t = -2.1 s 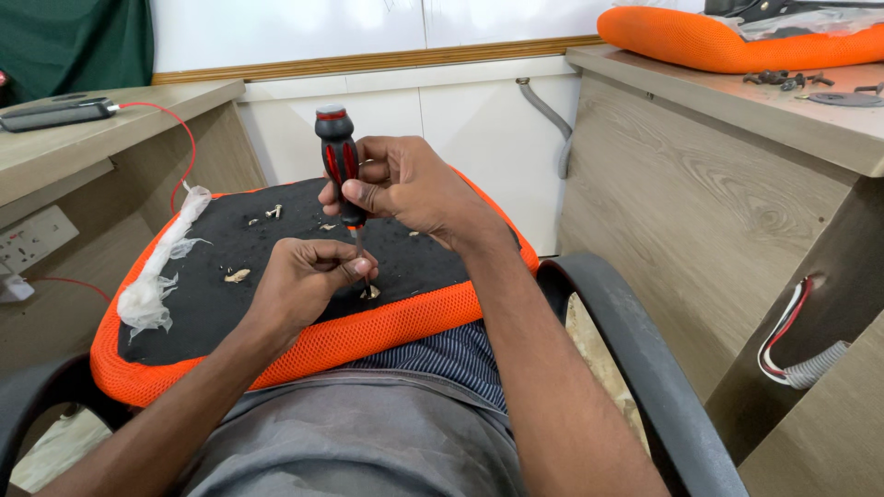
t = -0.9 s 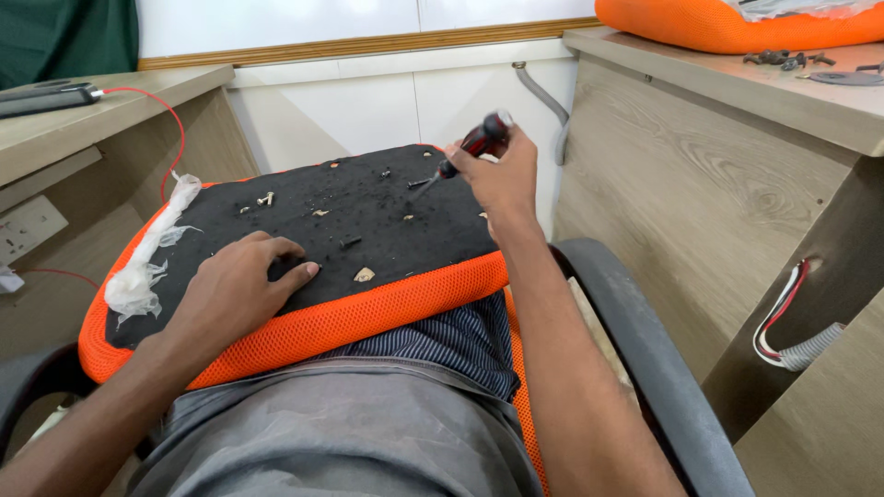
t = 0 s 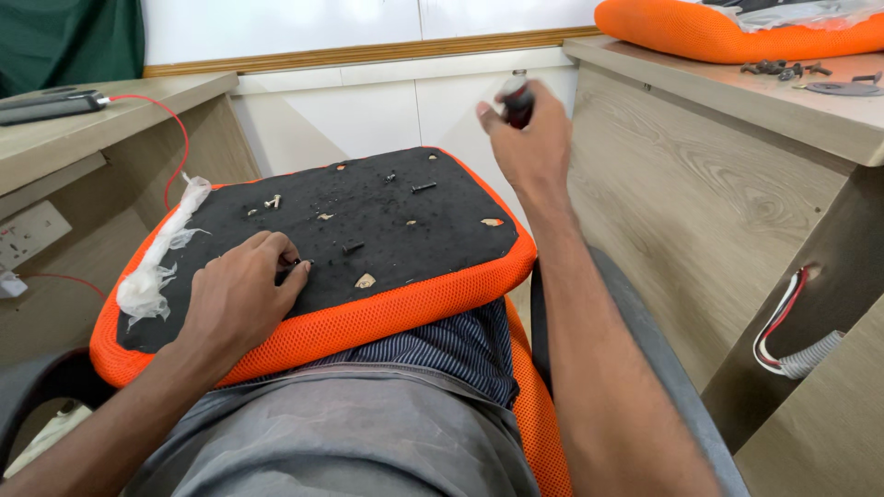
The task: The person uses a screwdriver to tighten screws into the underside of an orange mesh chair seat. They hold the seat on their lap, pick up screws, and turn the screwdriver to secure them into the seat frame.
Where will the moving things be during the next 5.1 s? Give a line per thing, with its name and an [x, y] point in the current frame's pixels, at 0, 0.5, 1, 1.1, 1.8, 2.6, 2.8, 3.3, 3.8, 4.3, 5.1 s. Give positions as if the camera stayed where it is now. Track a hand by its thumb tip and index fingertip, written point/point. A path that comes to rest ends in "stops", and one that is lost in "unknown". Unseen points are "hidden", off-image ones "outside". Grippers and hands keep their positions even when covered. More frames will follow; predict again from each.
red and black screwdriver: [518, 108] [492, 183] [477, 202] [469, 208] [506, 228] [497, 246] [505, 250] [491, 174] [377, 198] [373, 174] [351, 157]
orange mesh chair seat with black underside: [315, 254] [319, 238] [300, 239] [294, 244] [304, 247] [309, 246] [302, 248] stops
small black screw: [304, 264] [263, 239] [226, 226] [223, 228] [232, 243] [213, 234] [252, 231] [319, 276] [342, 289] stops
left hand: [304, 266]/[286, 265] [270, 244]/[253, 242] [227, 238]/[217, 227] [227, 243]/[214, 232] [228, 253]/[220, 244] [210, 234]/[206, 230] [248, 225]/[244, 223] [311, 273]/[322, 267] [340, 297]/[351, 285] [333, 297]/[340, 283] [328, 287]/[338, 260]
right hand: [489, 108]/[507, 111] [483, 200]/[504, 199] [459, 227]/[489, 234] [451, 239]/[478, 245] [459, 188]/[477, 197] [459, 188]/[473, 204] [457, 196]/[471, 211] [465, 167]/[488, 185] [359, 218]/[384, 228] [346, 202]/[374, 204] [327, 84]/[350, 72]

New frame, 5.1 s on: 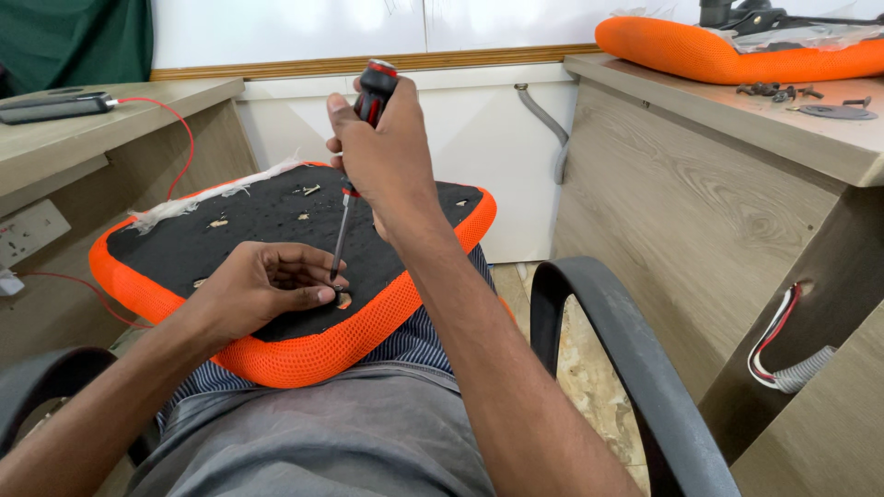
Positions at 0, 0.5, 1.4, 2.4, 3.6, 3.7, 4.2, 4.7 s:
red and black screwdriver: [354, 168] [353, 177] [331, 173] [320, 181] [313, 180] [310, 180] [320, 177] [329, 180]
left hand: [327, 295]/[337, 268] [328, 296]/[337, 271] [328, 293]/[340, 272] [331, 259]/[342, 249] [331, 261]/[334, 262] stops
right hand: [332, 99]/[355, 87] [332, 110]/[357, 100] [316, 144]/[312, 146] [303, 165]/[314, 153] [300, 166]/[304, 155] [314, 153]/[294, 155] [320, 151]/[310, 156] [315, 158]/[322, 146]

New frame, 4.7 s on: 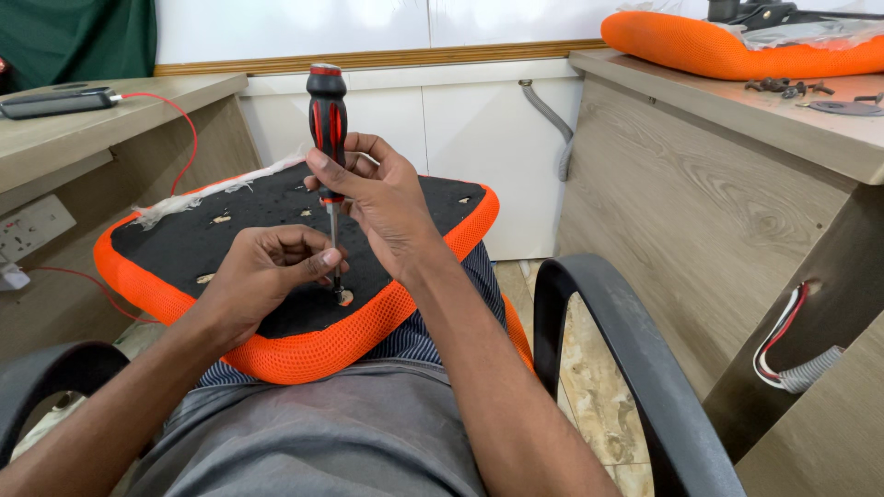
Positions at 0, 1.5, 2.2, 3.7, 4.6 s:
red and black screwdriver: [331, 177] [317, 178] [319, 180] [315, 181] [312, 183]
right hand: [317, 154]/[325, 142] [323, 146]/[307, 148] [329, 144]/[298, 143] [311, 155]/[309, 146] [320, 153]/[302, 149]

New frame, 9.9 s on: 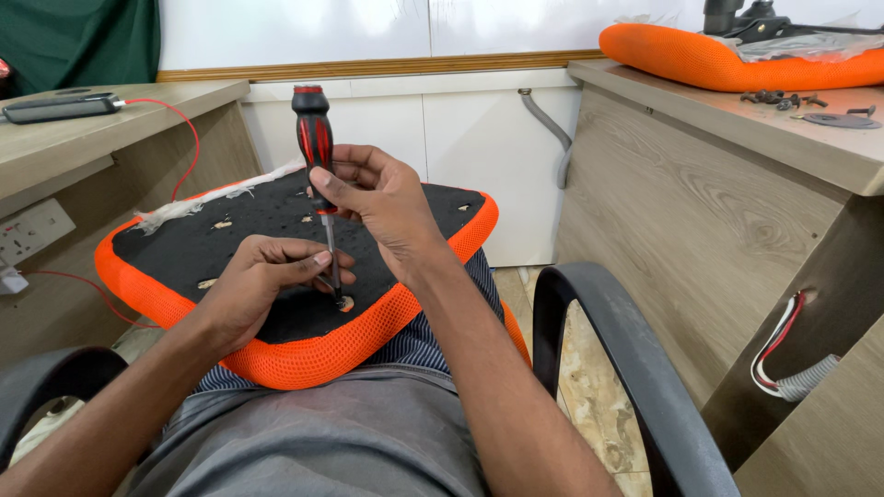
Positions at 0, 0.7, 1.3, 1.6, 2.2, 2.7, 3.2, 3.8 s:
right hand: [316, 172]/[319, 156] [332, 162]/[308, 162] [321, 165]/[312, 157] [326, 157]/[308, 159] [325, 160]/[308, 155] stops

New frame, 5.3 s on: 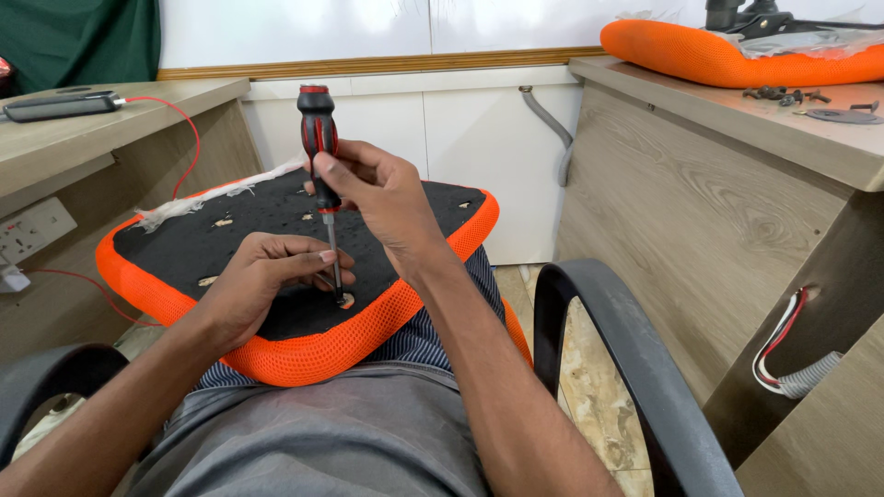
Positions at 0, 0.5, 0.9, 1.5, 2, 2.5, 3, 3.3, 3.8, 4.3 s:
left hand: [328, 256]/[348, 263] [328, 257]/[347, 262] [327, 258]/[346, 261] [327, 259]/[346, 262] [327, 259]/[347, 264] [329, 257]/[346, 262] [331, 260]/[348, 263] [331, 257]/[349, 264] [339, 269]/[348, 267] [339, 270]/[347, 272]
right hand: [325, 162]/[315, 153] [328, 161]/[313, 149] [321, 162]/[314, 151] [330, 149]/[309, 144] [330, 146]/[309, 148] [304, 176]/[327, 150] [321, 175]/[330, 154] [338, 165]/[318, 150] [321, 158]/[307, 154] [290, 172]/[315, 156]

